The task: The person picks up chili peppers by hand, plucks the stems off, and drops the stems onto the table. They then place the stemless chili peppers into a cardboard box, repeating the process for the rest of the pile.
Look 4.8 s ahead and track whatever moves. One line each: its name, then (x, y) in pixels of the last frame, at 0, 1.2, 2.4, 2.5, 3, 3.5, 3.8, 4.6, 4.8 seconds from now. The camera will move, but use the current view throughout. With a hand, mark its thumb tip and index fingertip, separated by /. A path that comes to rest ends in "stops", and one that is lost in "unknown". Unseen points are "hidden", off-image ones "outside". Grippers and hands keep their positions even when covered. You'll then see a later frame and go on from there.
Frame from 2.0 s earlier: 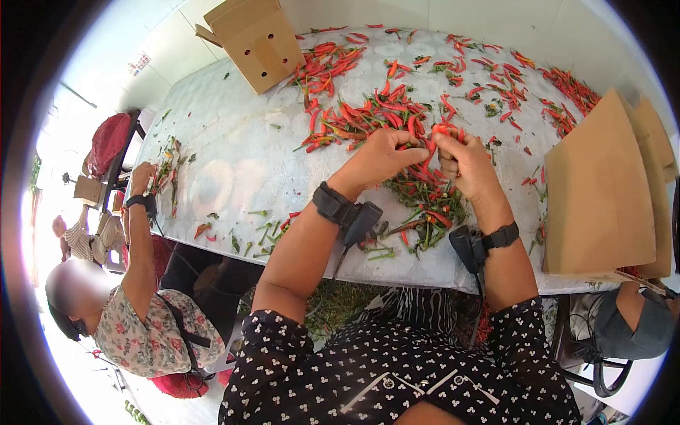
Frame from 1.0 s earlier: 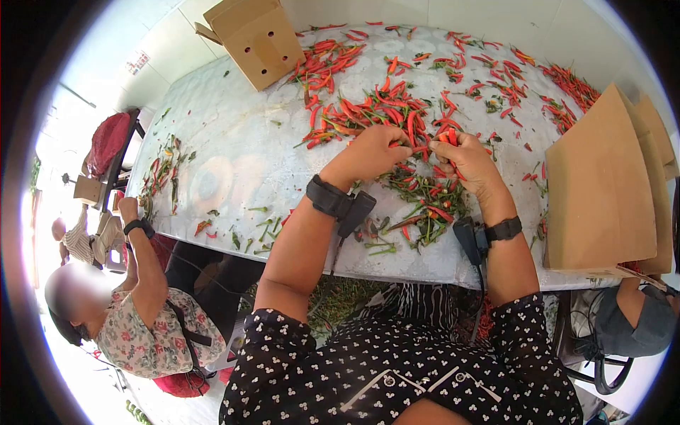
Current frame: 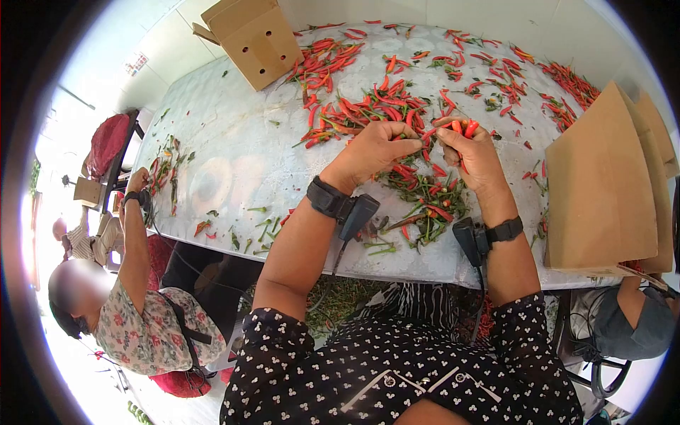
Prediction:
long red chili pepper: hidden hidden (381, 141) (378, 146) (391, 135) (404, 123) (399, 121) (391, 123) (400, 134)
left hand: (417, 147)/(417, 147) (397, 155)/(393, 152) (388, 112)/(395, 122) (399, 128)/(400, 130) (411, 133)/(397, 129) (428, 136)/(424, 138) (424, 130)/(419, 132) (407, 134)/(401, 125) (401, 145)/(402, 130)
right hand: (440, 131)/(437, 126) (446, 128)/(441, 132) (458, 124)/(448, 125) (447, 127)/(442, 128) (438, 132)/(440, 134) (437, 132)/(438, 132) (431, 140)/(433, 140) (463, 117)/(456, 121) (453, 125)/(449, 126)

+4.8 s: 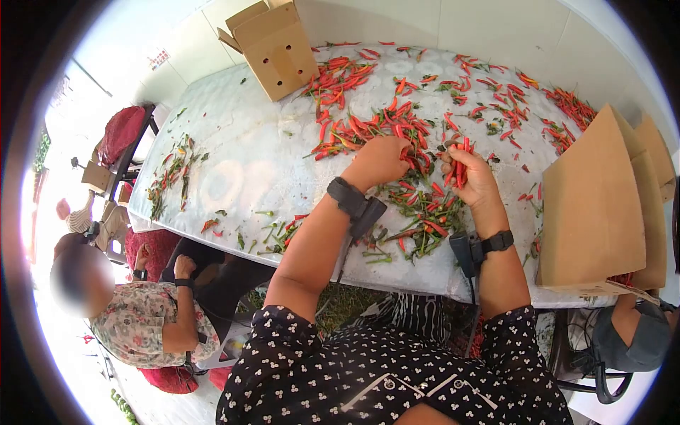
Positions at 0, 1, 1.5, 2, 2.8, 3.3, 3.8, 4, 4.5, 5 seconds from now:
long red chili pepper: (404, 153) (391, 146) (399, 153) (405, 157) (388, 139) (398, 168) (383, 134) (384, 132) (383, 135) (400, 158)
curved red chili pepper: hidden (413, 155) (424, 163) (425, 164) (420, 143) (449, 159) (438, 165) (437, 172) stops
left hand: (404, 163)/(406, 149) (408, 164)/(402, 164) (417, 173)/(413, 168) (415, 177)/(413, 166) (412, 156)/(407, 156) (399, 182)/(399, 170) (408, 144)/(405, 152) (408, 136)/(407, 144) (401, 143)/(401, 148) (406, 174)/(400, 168)
right hand: (453, 147)/(449, 148) (444, 148)/(445, 150) (432, 154)/(436, 159) (435, 152)/(441, 164) (434, 159)/(434, 162) (458, 143)/(455, 152) (451, 144)/(440, 150) (443, 148)/(436, 152) stops

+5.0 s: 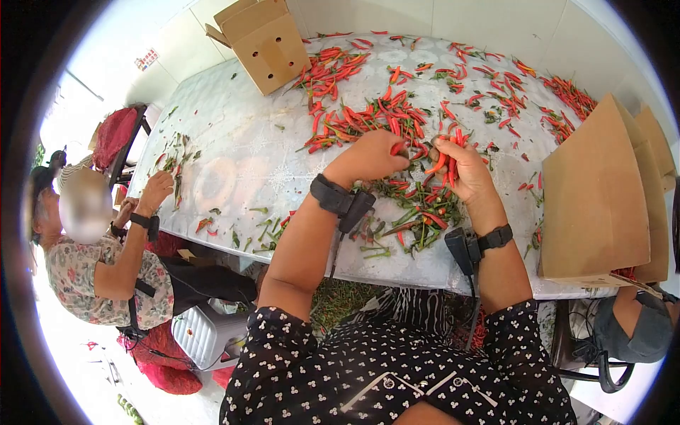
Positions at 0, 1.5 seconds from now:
bunch of red chili peppers: (452, 160) (515, 138)
long red chili pepper: (396, 149) (376, 139)
curved red chili pepper: (438, 165) (495, 157)
left hand: (402, 165)/(397, 159) (385, 108)/(389, 122)
right hand: (439, 139)/(436, 141) (497, 120)/(498, 115)

